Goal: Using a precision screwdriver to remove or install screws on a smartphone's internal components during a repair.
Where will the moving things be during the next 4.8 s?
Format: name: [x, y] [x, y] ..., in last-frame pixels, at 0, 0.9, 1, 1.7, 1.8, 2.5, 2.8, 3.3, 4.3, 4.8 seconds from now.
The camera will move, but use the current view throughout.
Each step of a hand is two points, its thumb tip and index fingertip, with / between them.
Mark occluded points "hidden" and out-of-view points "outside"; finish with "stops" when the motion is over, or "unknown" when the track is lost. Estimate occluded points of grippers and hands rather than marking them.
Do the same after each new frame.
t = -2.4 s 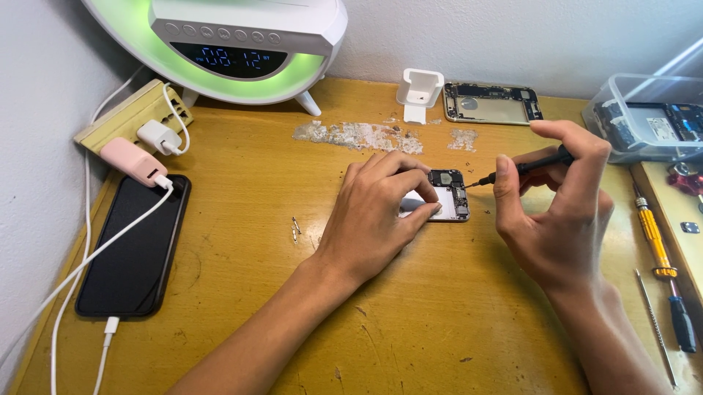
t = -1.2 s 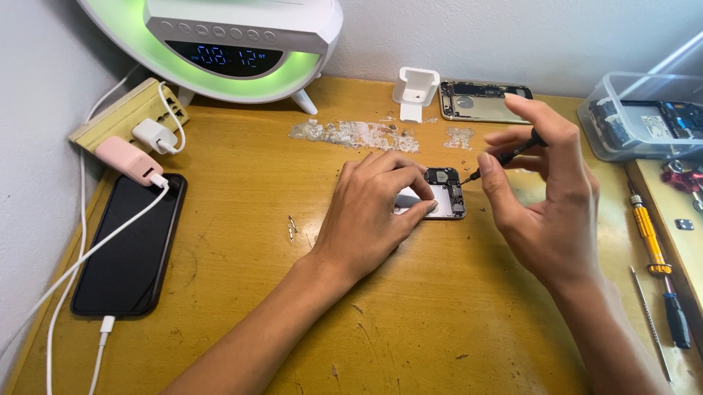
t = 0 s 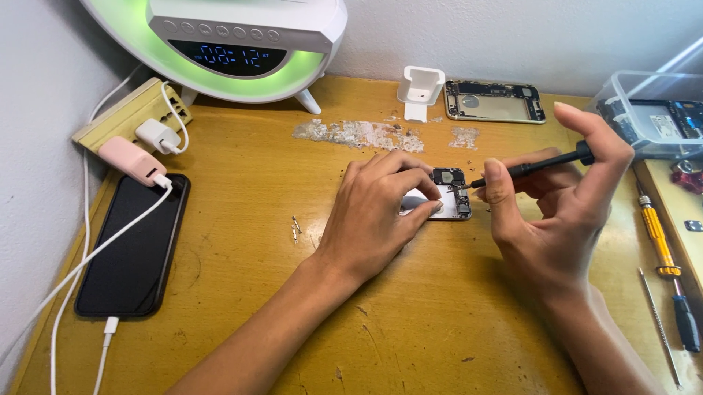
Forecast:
black precision screwdriver: [525, 169] [513, 178] [511, 178] [511, 178] [511, 178] [510, 177] [511, 177] [509, 178] [526, 172] [520, 173]
right hand: [488, 161]/[555, 118] [479, 172]/[542, 130] [477, 173]/[538, 131] [476, 172]/[537, 131] [474, 172]/[535, 130] [476, 172]/[537, 129] [479, 170]/[541, 128] [474, 174]/[537, 130] [500, 160]/[542, 123] [492, 162]/[529, 125]

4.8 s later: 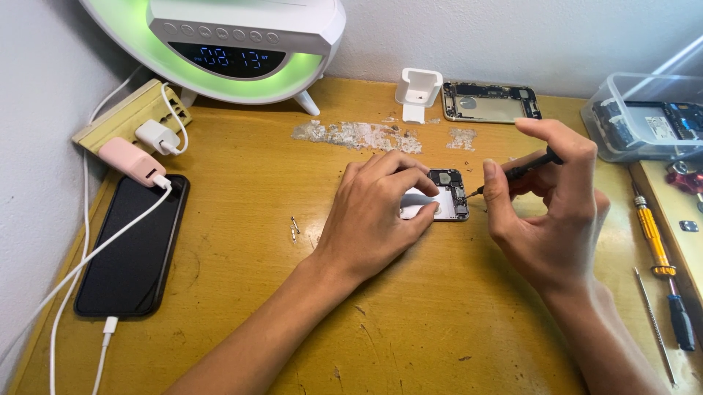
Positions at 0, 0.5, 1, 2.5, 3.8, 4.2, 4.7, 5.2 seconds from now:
black precision screwdriver: [516, 173] [513, 170] [513, 170] [535, 153] [516, 172] [537, 170] [534, 170] [530, 171]
right hand: [489, 162]/[525, 126] [492, 164]/[523, 125] [490, 167]/[520, 124] [516, 142]/[564, 127] [498, 156]/[543, 137] [522, 153]/[569, 132] [521, 152]/[563, 132] [516, 154]/[555, 132]

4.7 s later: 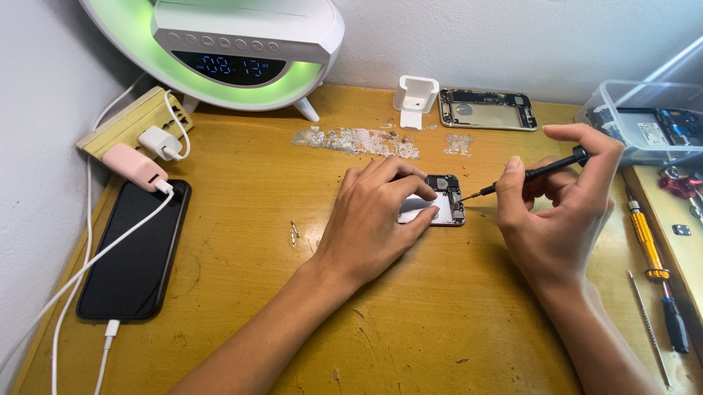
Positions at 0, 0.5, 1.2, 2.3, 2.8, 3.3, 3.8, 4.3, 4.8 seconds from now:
black precision screwdriver: [527, 176] [524, 177] [510, 179] [499, 179] [499, 178] [497, 177] stops
right hand: [515, 158]/[555, 138] [510, 160]/[547, 139] [494, 166]/[518, 135] [473, 173]/[489, 137] [477, 177]/[496, 131] [477, 186]/[489, 127] [467, 185]/[494, 131] [468, 180]/[485, 136] [467, 178]/[486, 133]

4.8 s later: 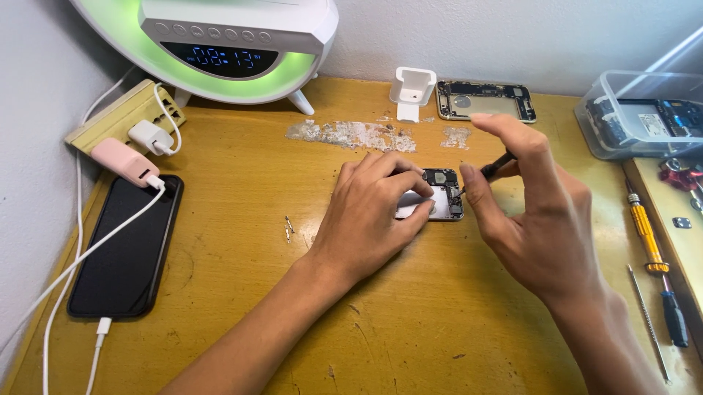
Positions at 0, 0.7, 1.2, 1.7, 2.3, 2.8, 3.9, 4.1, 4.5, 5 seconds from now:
black precision screwdriver: [490, 170] [496, 166] [528, 150] [523, 151] [508, 166] [503, 167] [512, 162] [512, 161] [510, 161] [507, 156]
left hand: [426, 205]/[424, 202] [428, 205]/[425, 200] [429, 204]/[426, 199] [428, 204]/[425, 199] [431, 202]/[426, 191] [428, 201]/[425, 197] [430, 204]/[428, 184] stops
right hand: [464, 171]/[484, 124] [477, 169]/[492, 110] [502, 145]/[568, 91] [495, 146]/[547, 115] [483, 156]/[538, 115] [478, 157]/[531, 117] [486, 158]/[538, 109] [486, 157]/[538, 109] [482, 158]/[534, 110] [482, 158]/[519, 111]

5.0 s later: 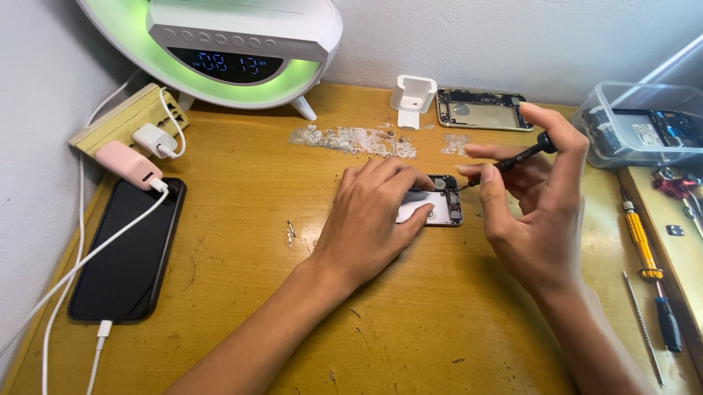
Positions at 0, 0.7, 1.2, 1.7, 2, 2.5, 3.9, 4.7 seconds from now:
black precision screwdriver: [507, 163] [481, 161] [500, 161] [535, 153] [530, 153] [530, 154] [503, 168] [500, 170]
left hand: [429, 208]/[429, 190] [429, 210]/[428, 191] [430, 208]/[429, 190] [435, 208]/[429, 191] [433, 209]/[429, 191] [432, 209]/[427, 192] [435, 211]/[427, 200] [431, 209]/[425, 204]
right hand: [483, 165]/[519, 120] [448, 156]/[474, 118] [466, 163]/[521, 103] [512, 137]/[566, 117] [507, 140]/[559, 120] [506, 141]/[557, 124] [482, 156]/[526, 132] [478, 158]/[522, 133]

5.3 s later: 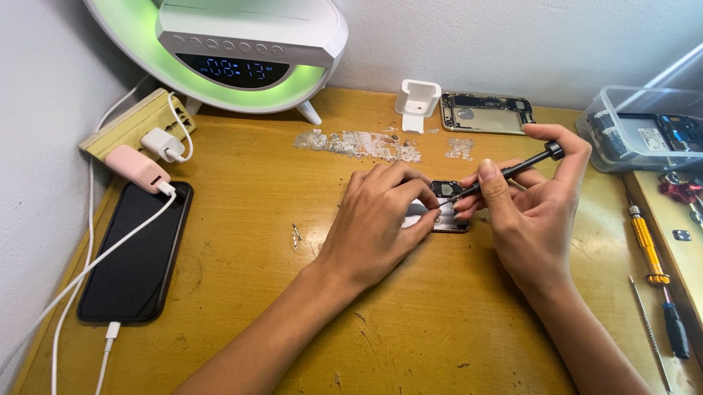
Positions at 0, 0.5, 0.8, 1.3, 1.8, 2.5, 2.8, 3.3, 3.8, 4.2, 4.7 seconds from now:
black precision screwdriver: [503, 174] [535, 168] [541, 172] [522, 177] [512, 183] [497, 189] [497, 186] [504, 186] [502, 187] [502, 187] [516, 179]
right hand: [480, 165]/[525, 139] [506, 158]/[559, 130] [516, 159]/[560, 132] [491, 172]/[531, 143] [480, 182]/[517, 145] [464, 186]/[500, 149] [470, 188]/[496, 144] [471, 184]/[530, 146] [470, 183]/[523, 149] [475, 182]/[524, 147] [491, 168]/[543, 139]

